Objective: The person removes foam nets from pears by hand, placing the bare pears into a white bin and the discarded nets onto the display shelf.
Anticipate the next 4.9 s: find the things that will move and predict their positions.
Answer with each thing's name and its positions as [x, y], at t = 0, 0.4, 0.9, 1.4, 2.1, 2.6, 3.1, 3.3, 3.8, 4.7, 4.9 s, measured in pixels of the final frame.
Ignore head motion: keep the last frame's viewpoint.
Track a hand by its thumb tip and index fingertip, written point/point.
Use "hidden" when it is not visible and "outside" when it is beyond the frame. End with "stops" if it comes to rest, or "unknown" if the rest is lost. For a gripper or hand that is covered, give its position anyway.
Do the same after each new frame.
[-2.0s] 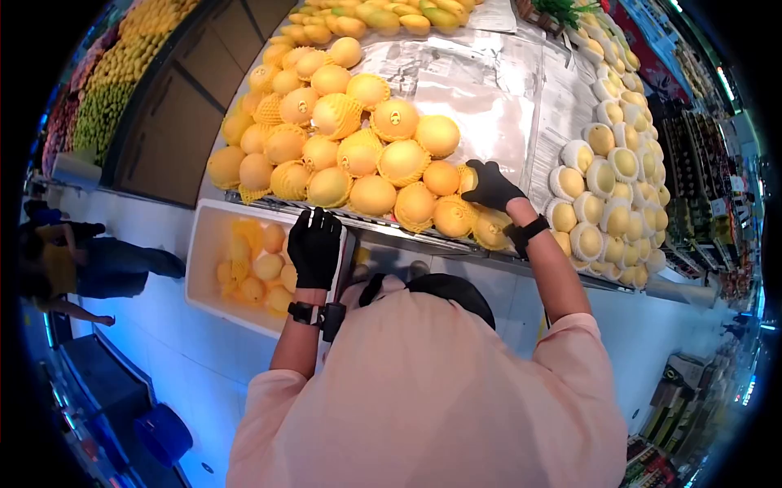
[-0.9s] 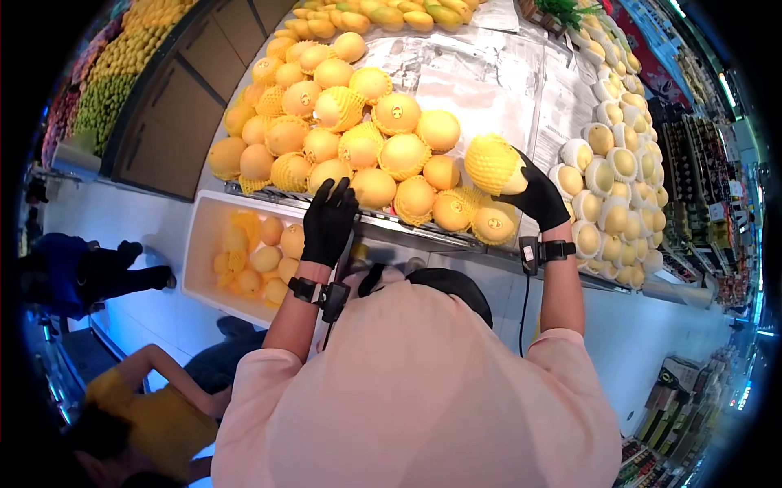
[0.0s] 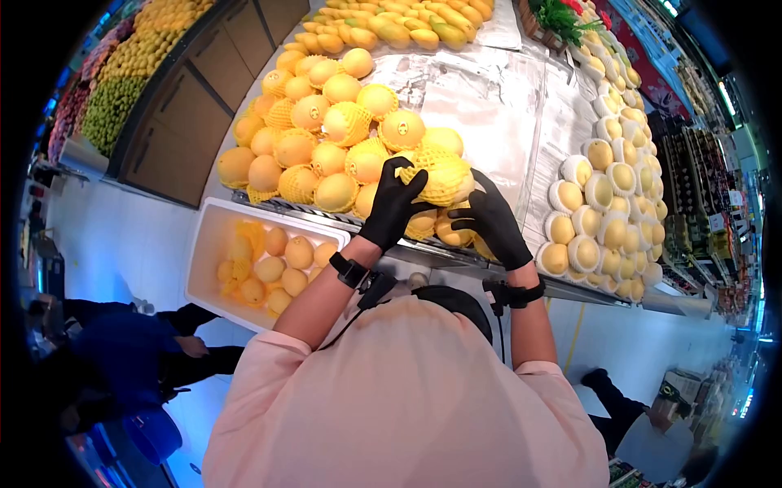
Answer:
pale speckled pear: [445, 179] [448, 185] [445, 177] [452, 183] [436, 188] [411, 193] [385, 192] [386, 193] [339, 227] [260, 252] [242, 251]
yellow foam net: [436, 176] [441, 186] [431, 174] [413, 169] [400, 172] [365, 185] [247, 235] stops
left hand: [421, 172]/[415, 163] [419, 188]/[409, 180] [437, 200]/[436, 177] [391, 173]/[416, 164] [393, 189]/[405, 179] [327, 205]/[333, 191] [252, 267]/[252, 259] [258, 271]/[263, 260] [335, 262]/[298, 208] [270, 254]/[260, 250] [252, 250]/[237, 252]
right hand: [465, 205]/[464, 179] [446, 222]/[451, 184] [463, 187]/[472, 162] [462, 196]/[464, 168] [432, 216]/[454, 168] [419, 209]/[420, 173] [399, 206]/[394, 172] [400, 203]/[394, 174] [349, 242]/[342, 205] [374, 229]/[366, 210] [379, 228]/[374, 215]

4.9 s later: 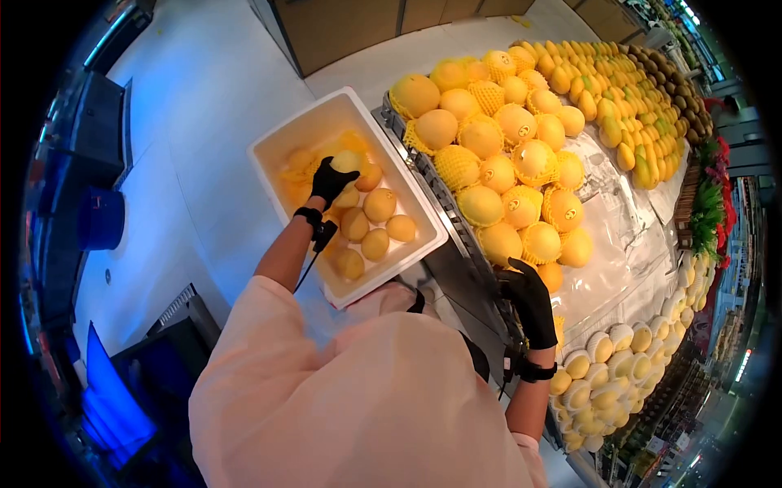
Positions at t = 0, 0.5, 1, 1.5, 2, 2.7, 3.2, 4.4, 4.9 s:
yellow foam net: hidden hidden hidden hidden hidden [584, 263] [584, 263] [571, 248] [581, 254]
left hand: [357, 173]/[338, 160] [360, 170]/[340, 163] [357, 168]/[336, 165] [376, 170]/[371, 159] [457, 189]/[461, 185] [511, 247]/[515, 244] [510, 267]/[511, 267] [450, 289]/[454, 286] [460, 282]/[464, 280]
right hand: [511, 281]/[510, 263] [511, 290]/[504, 284] [513, 293]/[508, 284] [536, 301]/[530, 308] [565, 326]/[563, 320] [580, 343]/[578, 339] [594, 341]/[590, 339] [569, 268]/[585, 237] [590, 269]/[600, 248]

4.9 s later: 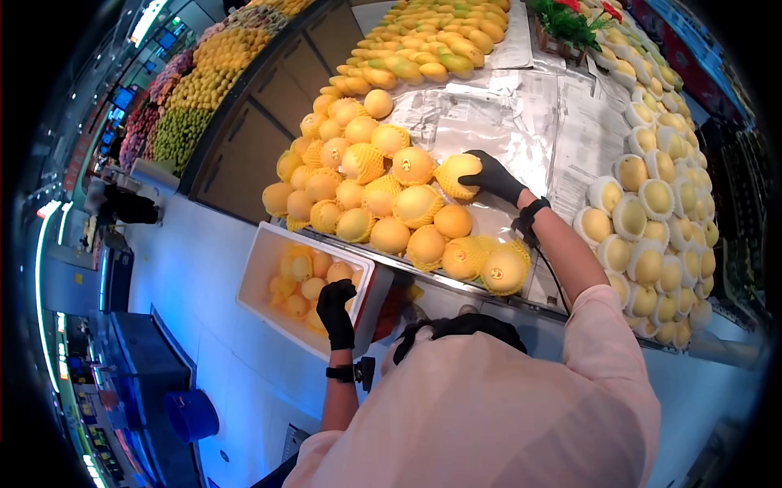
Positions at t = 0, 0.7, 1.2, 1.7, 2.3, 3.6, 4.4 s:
golden pear: [462, 174] [498, 190] [493, 220] [488, 226] [464, 234] [349, 247] [293, 290]
yellow foam net: [451, 178] [478, 191] [473, 213] [457, 215] [441, 212] [306, 259] hidden
left hand: [337, 288]/[346, 284] [417, 220]/[428, 214] [497, 244]/[494, 212] [434, 213]/[460, 203] [448, 234]/[456, 209] [314, 269]/[317, 244] [292, 286]/[288, 280]
right hand: [462, 181]/[462, 155] [503, 201]/[506, 169] [486, 251]/[517, 193] [483, 236]/[497, 203] [453, 257]/[481, 207] [346, 264]/[354, 244] [349, 284]/[350, 282]

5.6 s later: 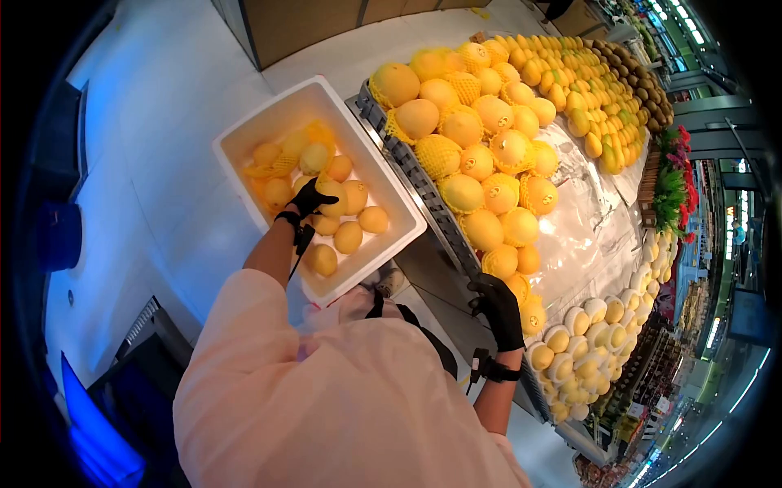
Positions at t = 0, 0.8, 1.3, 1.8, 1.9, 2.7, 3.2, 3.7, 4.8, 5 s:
golden pear with sticker: [540, 195] [540, 195] [540, 195] [540, 195] [540, 195] [539, 191] [544, 199] [558, 212] [571, 266] [560, 258]
yellow foam net: [527, 196] [527, 196] [527, 196] [527, 196] [527, 196] [530, 192] [537, 198] [551, 211] [568, 257] [557, 250]
left hand: [336, 199]/[332, 182] [339, 187]/[337, 193] [403, 200]/[405, 210] [424, 197]/[432, 202] [425, 197]/[434, 200] [414, 229]/[421, 231] [433, 230]/[439, 233] [440, 214]/[448, 217] [577, 289]/[585, 262] [553, 288]/[579, 254]
right hand: [487, 286]/[479, 279] [500, 276]/[493, 269] [555, 280]/[550, 276] [566, 274]/[568, 263] [567, 264]/[572, 252] [535, 204]/[551, 185] [545, 209]/[562, 192] [567, 221]/[573, 206] [570, 292]/[604, 261] [563, 287]/[600, 261]

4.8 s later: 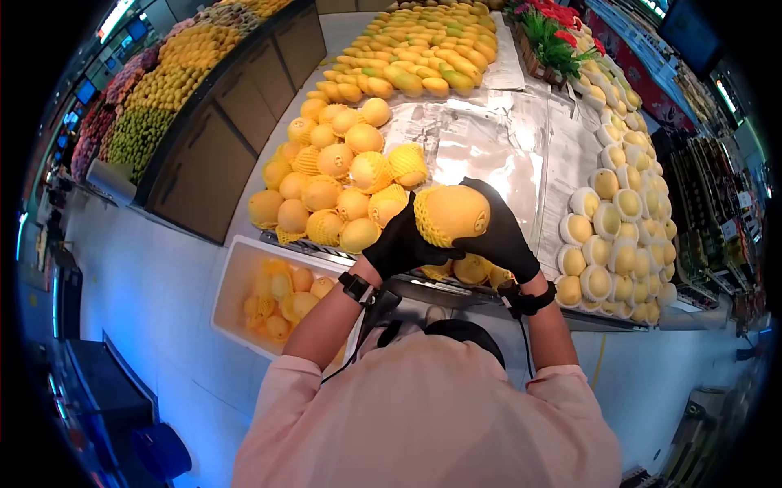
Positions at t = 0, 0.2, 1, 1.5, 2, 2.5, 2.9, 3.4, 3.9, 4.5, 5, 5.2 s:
golden pear with sticker: [456, 215] [444, 217] [445, 212] [441, 216] [421, 230] [402, 236] [396, 244] [371, 268] [327, 302] [318, 312] [339, 305] [343, 303]
yellow foam net: [429, 217] [419, 220] [427, 214] [412, 219] [375, 239] [284, 282] [305, 304] [278, 330] stops
left hand: [447, 240]/[453, 203] [448, 252]/[442, 203] [423, 232]/[401, 187] [413, 223]/[405, 193] [384, 234]/[377, 226] [290, 278]/[291, 272] [308, 305]/[306, 296] [313, 302]/[319, 280] [305, 308]/[323, 289] [310, 314]/[306, 302] [339, 299]/[328, 293] [344, 296]/[335, 291]
right hand: [455, 244]/[469, 183] [449, 244]/[468, 186] [457, 220]/[454, 199] [436, 244]/[460, 188] [427, 237]/[425, 213] [418, 232]/[399, 230] [405, 244]/[392, 240] [378, 268]/[374, 246] [337, 310]/[329, 276] [369, 292]/[363, 280] [385, 295]/[379, 285] [389, 295]/[383, 286]

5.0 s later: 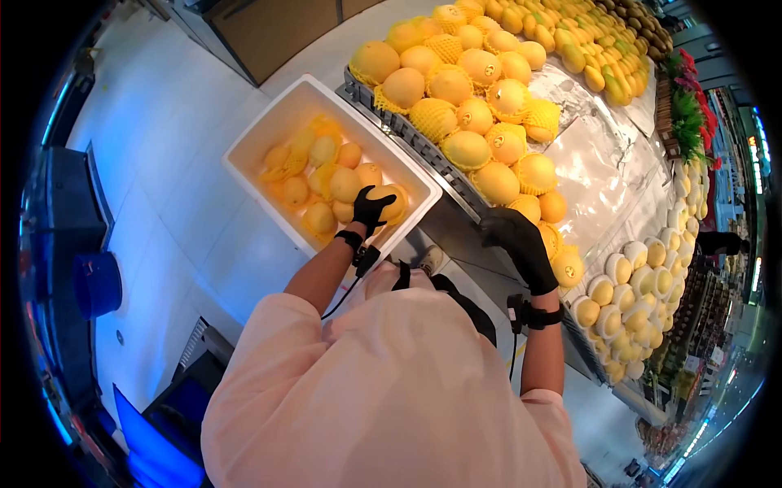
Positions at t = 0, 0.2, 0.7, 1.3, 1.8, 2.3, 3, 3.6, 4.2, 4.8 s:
golden pear: [541, 121] [541, 121] [541, 121] [541, 121] [541, 121] [541, 121] [541, 121] [546, 123] [593, 151] [612, 187]
yellow foam net: [542, 117] [542, 117] [542, 117] [542, 117] [542, 117] [542, 117] [542, 117] [544, 120] [592, 147] [609, 186]
left hand: [394, 198]/[381, 185] [399, 197]/[387, 186] [400, 210]/[387, 192] [383, 206]/[376, 196] [413, 165]/[411, 176] [442, 142]/[443, 152] [482, 146]/[488, 148] [460, 161]/[466, 164] [490, 159]/[497, 168] [598, 206]/[592, 172]
right hand: [499, 229]/[491, 214] [501, 231]/[493, 218] [506, 225]/[500, 212] [526, 223]/[518, 214] [556, 222]/[550, 222] [582, 203]/[575, 200] [560, 130]/[565, 129] [546, 113]/[540, 116] [598, 162]/[592, 143] [604, 202]/[631, 178]

